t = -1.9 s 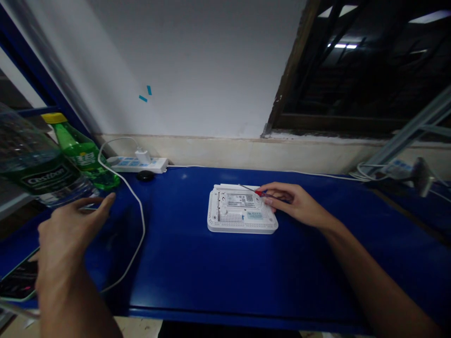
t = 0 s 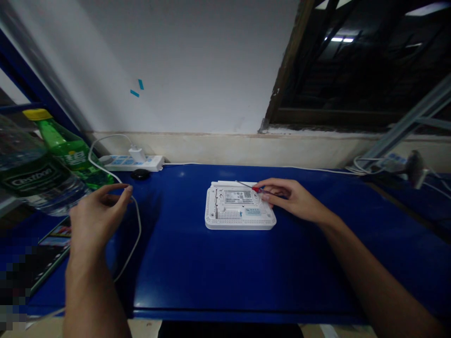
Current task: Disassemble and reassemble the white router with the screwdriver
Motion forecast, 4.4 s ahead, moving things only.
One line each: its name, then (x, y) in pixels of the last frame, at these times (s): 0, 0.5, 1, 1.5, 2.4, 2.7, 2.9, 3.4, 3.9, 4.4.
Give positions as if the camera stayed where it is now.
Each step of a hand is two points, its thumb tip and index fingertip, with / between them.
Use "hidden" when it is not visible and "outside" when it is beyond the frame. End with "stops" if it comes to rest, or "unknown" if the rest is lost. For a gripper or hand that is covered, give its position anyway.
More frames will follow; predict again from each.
small screwdriver with red and clear handle: (261, 190) (262, 188) (291, 180) (314, 193) (295, 186) (292, 185) (294, 185) stops
left hand: (132, 190)/(128, 189) (153, 180)/(149, 174) (261, 217)/(259, 185) (256, 232)/(267, 189) (254, 207)/(259, 186) (266, 191)/(266, 192) (262, 189)/(263, 192) (263, 187)/(261, 192) (260, 186)/(255, 193) (262, 188)/(261, 197)
right hand: (262, 197)/(254, 189) (263, 194)/(256, 186) (285, 182)/(283, 181) (308, 197)/(305, 197) (290, 187)/(287, 186) (287, 187)/(285, 186) (288, 187)/(286, 186) (290, 186)/(287, 185) stops

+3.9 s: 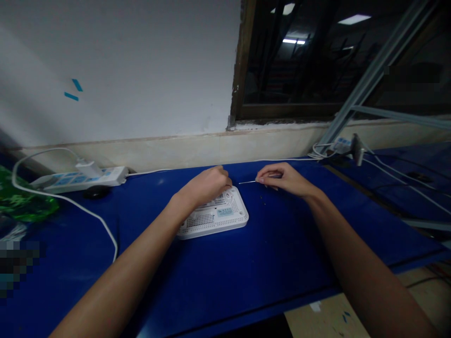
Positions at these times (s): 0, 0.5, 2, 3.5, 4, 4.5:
white router: (211, 211) (211, 211) (217, 202) (210, 213) (225, 205) (225, 206)
small screwdriver with red and clear handle: (263, 178) (264, 177) (280, 185) (268, 187) (280, 188) (292, 189)
left hand: (230, 185)/(227, 193) (232, 187)/(233, 195) (215, 231)/(243, 186) (233, 220)/(225, 180) (231, 197)/(216, 179) (235, 229)/(226, 183)
right hand: (257, 181)/(257, 180) (258, 180)/(258, 179) (278, 189)/(275, 190) (263, 192)/(263, 192) (276, 193)/(275, 194) (290, 191)/(289, 193)

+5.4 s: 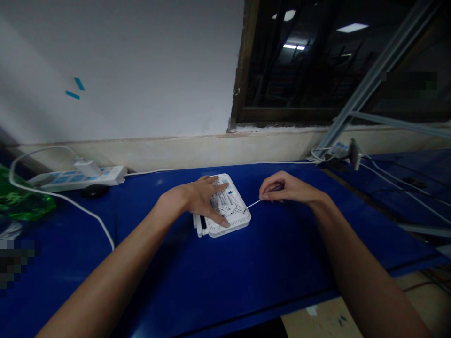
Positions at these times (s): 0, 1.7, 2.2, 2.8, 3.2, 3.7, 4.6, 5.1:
small screwdriver with red and clear handle: (266, 196) (222, 197) (221, 198) (223, 199) (225, 199) (227, 198) (220, 198) (221, 199)
right hand: (261, 200)/(261, 200) (220, 206)/(212, 201) (222, 191)/(212, 178) (221, 188)/(214, 181) (225, 188)/(218, 180) (226, 187)/(218, 177) (224, 190)/(211, 178) (226, 189)/(210, 178)

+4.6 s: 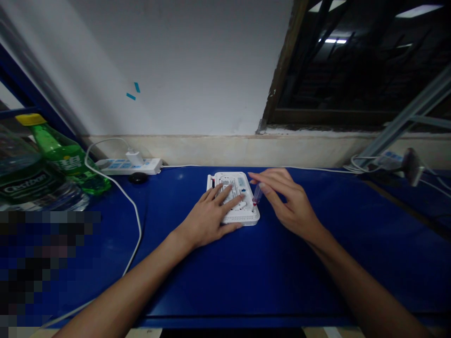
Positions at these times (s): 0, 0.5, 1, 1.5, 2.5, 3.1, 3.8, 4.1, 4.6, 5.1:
right hand: (260, 189)/(249, 176) (261, 189)/(248, 176) (261, 186)/(253, 175) (255, 190)/(249, 178) (260, 191)/(254, 183) (256, 196)/(250, 182) (265, 199)/(256, 184) (266, 194)/(258, 177) (265, 191)/(255, 176) (262, 188)/(253, 175)

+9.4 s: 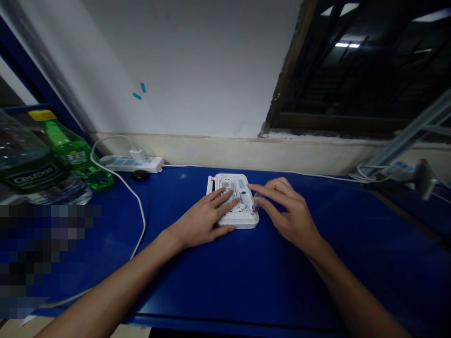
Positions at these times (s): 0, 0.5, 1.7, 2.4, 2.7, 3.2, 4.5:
small screwdriver with red and clear handle: (256, 204) (256, 202) (259, 204) (255, 208) (256, 204) (258, 199) (262, 193)
left hand: (234, 230)/(243, 199) (234, 230)/(242, 199) (233, 230)/(242, 200) (234, 230)/(240, 197) (234, 229)/(241, 197) (225, 225)/(240, 197) (220, 221)/(239, 182)
right hand: (258, 200)/(248, 186) (262, 201)/(250, 184) (263, 206)/(258, 206) (258, 207)/(261, 210) (260, 210)/(257, 211) (262, 202)/(256, 201) (267, 191)/(260, 196)

